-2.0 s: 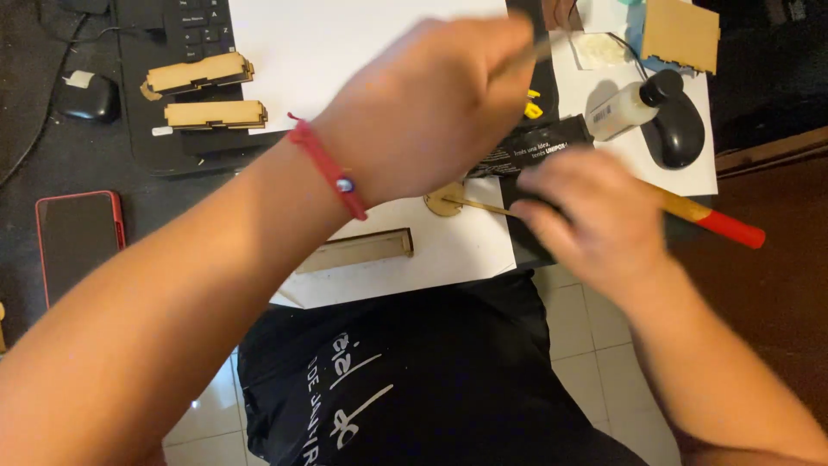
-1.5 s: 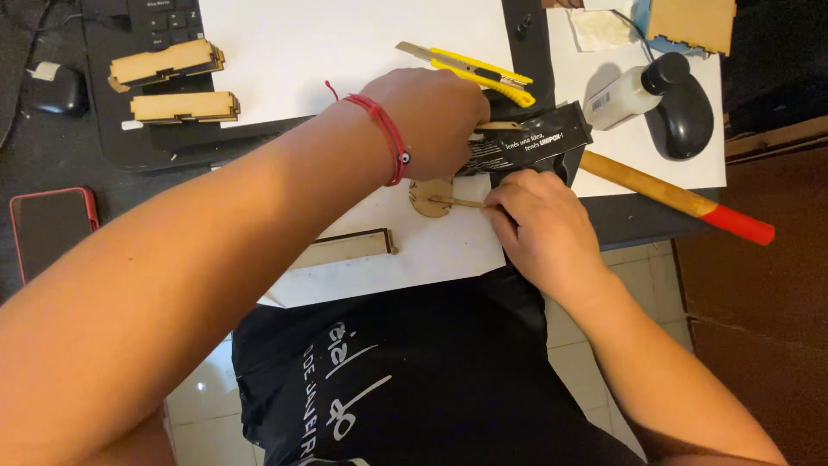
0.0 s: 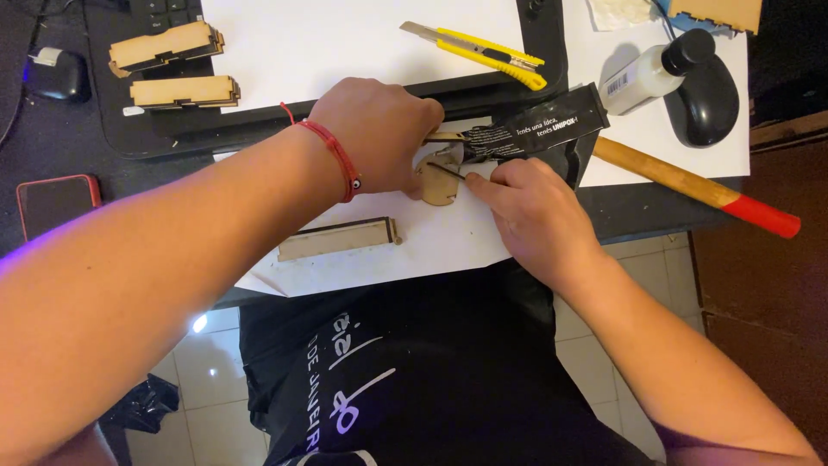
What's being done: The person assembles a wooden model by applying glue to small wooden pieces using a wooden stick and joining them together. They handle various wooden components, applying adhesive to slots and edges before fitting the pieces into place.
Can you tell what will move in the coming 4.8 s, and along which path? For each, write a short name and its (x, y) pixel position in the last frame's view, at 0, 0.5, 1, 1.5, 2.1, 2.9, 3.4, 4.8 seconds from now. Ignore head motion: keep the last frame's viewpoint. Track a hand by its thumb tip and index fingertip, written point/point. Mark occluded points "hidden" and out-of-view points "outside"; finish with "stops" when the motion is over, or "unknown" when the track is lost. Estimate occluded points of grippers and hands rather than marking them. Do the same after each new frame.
long notched wooden panel with ring and slot: (437, 136) (436, 134) (436, 135) (438, 134) (436, 133) (349, 79) (270, 233) outside
thin wooden glue stick: (453, 173) (451, 175) (452, 188) (454, 196) (468, 206) (520, 176) (537, 250) (337, 421)
left hand: (423, 194)/(407, 145) (420, 194)/(404, 140) (420, 193)/(407, 137) (419, 191)/(403, 139) (421, 192)/(402, 145) (350, 114)/(345, 87) (271, 241)/(303, 237) outside
right hand: (498, 198)/(471, 176) (491, 200)/(467, 185) (486, 207)/(468, 196) (494, 202)/(465, 195) (497, 200)/(474, 203) (533, 199)/(517, 192) (564, 290)/(523, 239) (436, 439)/(388, 438)

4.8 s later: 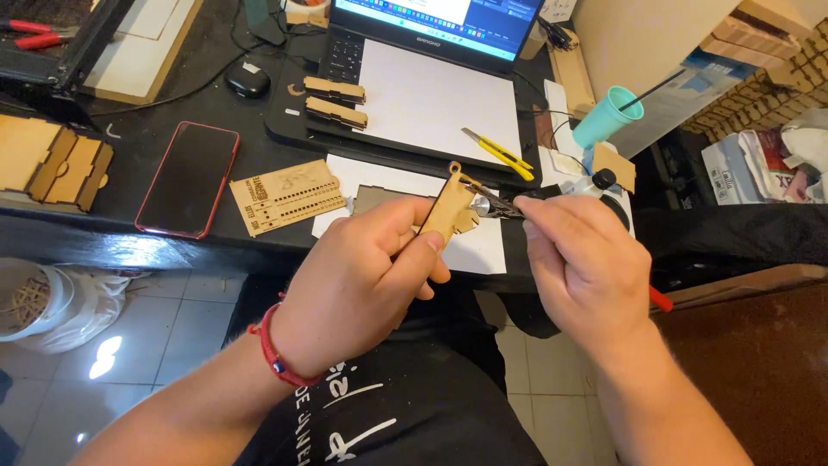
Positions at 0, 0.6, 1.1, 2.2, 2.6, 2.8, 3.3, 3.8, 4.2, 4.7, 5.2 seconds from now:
long notched wooden panel with ring and slot: (441, 223) (453, 254) (458, 289) (457, 291) (457, 292) (460, 295) (446, 275) (456, 287) (462, 286) (462, 281) (463, 277)
thin wooden glue stick: (495, 198) (512, 228) (520, 251) (514, 260) (531, 261) (526, 261) (519, 296) (488, 283) (491, 282) (496, 288) (493, 294)
left hand: (434, 237)/(449, 247) (451, 269)/(471, 269) (466, 289)/(482, 293) (469, 288)/(480, 292) (465, 288)/(476, 295) (465, 293)/(473, 305) (448, 270)/(457, 284) (455, 282)/(469, 293) (455, 288)/(482, 278) (455, 286)/(479, 267) (457, 280)/(480, 257)
right hand: (535, 219)/(521, 203) (545, 243)/(541, 235) (554, 265)/(549, 259) (555, 288)/(543, 268) (572, 281)/(557, 263) (566, 278)/(549, 258) (547, 314)/(534, 290) (512, 300)/(500, 287) (512, 299)/(503, 287) (514, 307)/(505, 293) (511, 315)/(504, 299)

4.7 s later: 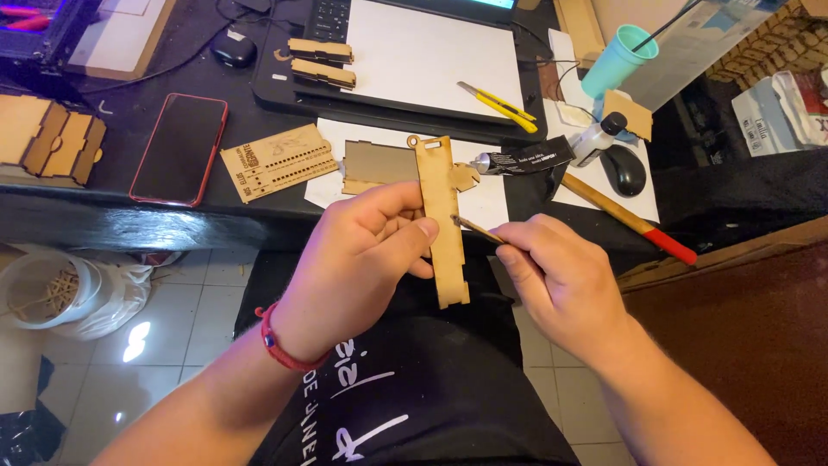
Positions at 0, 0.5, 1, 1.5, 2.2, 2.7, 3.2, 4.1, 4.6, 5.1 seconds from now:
long notched wooden panel with ring and slot: (442, 221) (445, 218) (444, 221) (448, 233) (457, 246) (454, 239) (459, 252) (445, 269) (451, 228) (462, 238)
thin wooden glue stick: (484, 232) (481, 238) (496, 260) (492, 253) (485, 237) (499, 255) (507, 229) (521, 227) (489, 288) (493, 287)
left hand: (433, 225)/(462, 207) (437, 220)/(463, 197) (433, 224)/(464, 199) (440, 234)/(475, 226) (448, 244)/(471, 239) (444, 240)/(472, 232) (450, 248)/(469, 258) (440, 261)/(461, 259) (444, 225)/(462, 220) (456, 234)/(470, 240)
right hand: (504, 250)/(495, 237) (501, 258)/(494, 244) (525, 265)/(518, 249) (532, 241)/(520, 234) (513, 251)/(493, 248) (538, 246)/(530, 241) (538, 232)/(526, 223) (548, 244)/(537, 231) (513, 289)/(504, 272) (511, 287)/(503, 273)

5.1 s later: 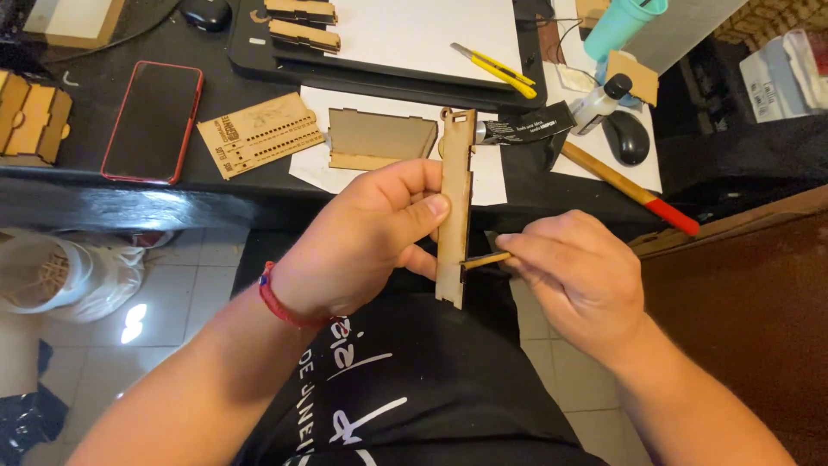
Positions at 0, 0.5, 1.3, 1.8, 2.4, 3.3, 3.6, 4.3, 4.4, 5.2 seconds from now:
long notched wooden panel with ring and slot: (455, 207) (460, 202) (454, 179) (450, 184) (453, 198) (466, 202) (459, 196) (459, 188) stops
thin wooden glue stick: (489, 259) (492, 274) (491, 264) (510, 243) (518, 179) (527, 197) (508, 177) (490, 257) stops
left hand: (449, 202)/(465, 209) (450, 196)/(464, 205) (440, 179)/(473, 165) (441, 183)/(473, 178) (441, 191)/(478, 185) (454, 201)/(487, 187) (447, 198)/(474, 202) (448, 191)/(481, 173) stops
right hand: (508, 259)/(500, 244) (517, 272)/(502, 265) (521, 263)/(509, 255) (546, 249)/(533, 241) (546, 187)/(529, 175) (556, 212)/(539, 197) (549, 185)/(534, 170) (543, 249)/(517, 247) (542, 251)/(514, 249) (535, 259)/(518, 260)

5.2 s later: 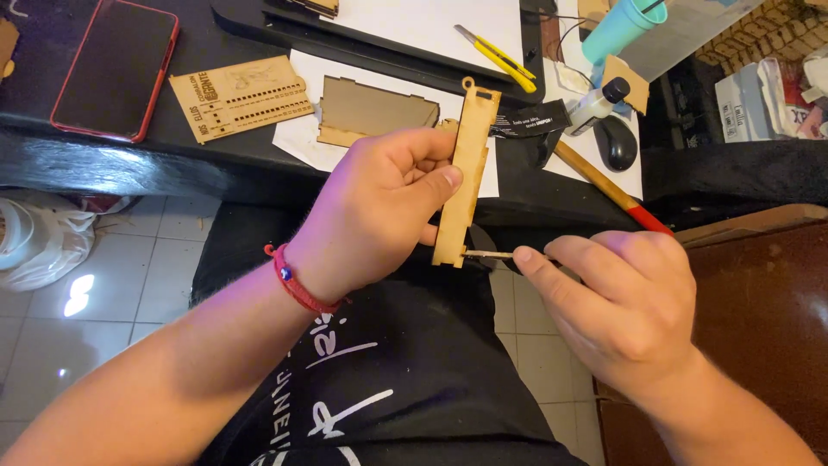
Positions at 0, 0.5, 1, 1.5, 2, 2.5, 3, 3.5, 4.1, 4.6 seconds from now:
long notched wooden panel with ring and slot: (466, 176) (465, 170) (467, 172) (467, 176) (481, 181) (479, 181) (491, 188) (480, 192) (476, 185) (475, 182)
thin wooden glue stick: (493, 255) (488, 259) (490, 262) (488, 265) (486, 272) (489, 272) (484, 284) (490, 278) (480, 281) (491, 285)
left hand: (459, 172)/(487, 159) (456, 171)/(484, 159) (458, 172)/(485, 171) (459, 177)/(468, 196) (462, 188)/(466, 196) (460, 184)/(472, 191) (479, 191)/(507, 181) (466, 192)/(496, 192) (463, 186)/(492, 170) (463, 186)/(484, 193)
right hand: (540, 256)/(524, 255) (531, 254)/(517, 254) (531, 262)/(520, 256) (518, 274)/(516, 259) (520, 281)/(528, 278) (522, 281)/(530, 278) (495, 298)/(495, 301) (504, 290)/(493, 278) (504, 282)/(484, 261) (517, 284)/(513, 263)

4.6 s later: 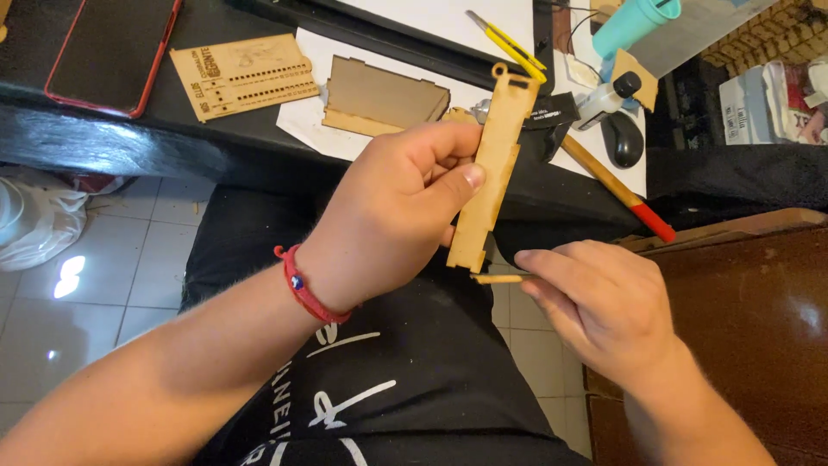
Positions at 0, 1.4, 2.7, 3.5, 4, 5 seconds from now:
long notched wooden panel with ring and slot: (490, 171) (483, 179) (482, 169) (491, 207) (489, 194) (478, 184)
thin wooden glue stick: (499, 278) (503, 269) (519, 290) (504, 318) (496, 296) (476, 304)
left hand: (478, 174)/(499, 183) (470, 180)/(502, 172) (468, 173)/(499, 159) (490, 202)/(507, 193) (482, 195)/(507, 190) (470, 185)/(491, 183)
right hand: (526, 278)/(522, 257) (529, 268)/(527, 259) (542, 283)/(546, 282) (516, 297)/(523, 299) (528, 274)/(523, 282) (519, 298)/(505, 289)

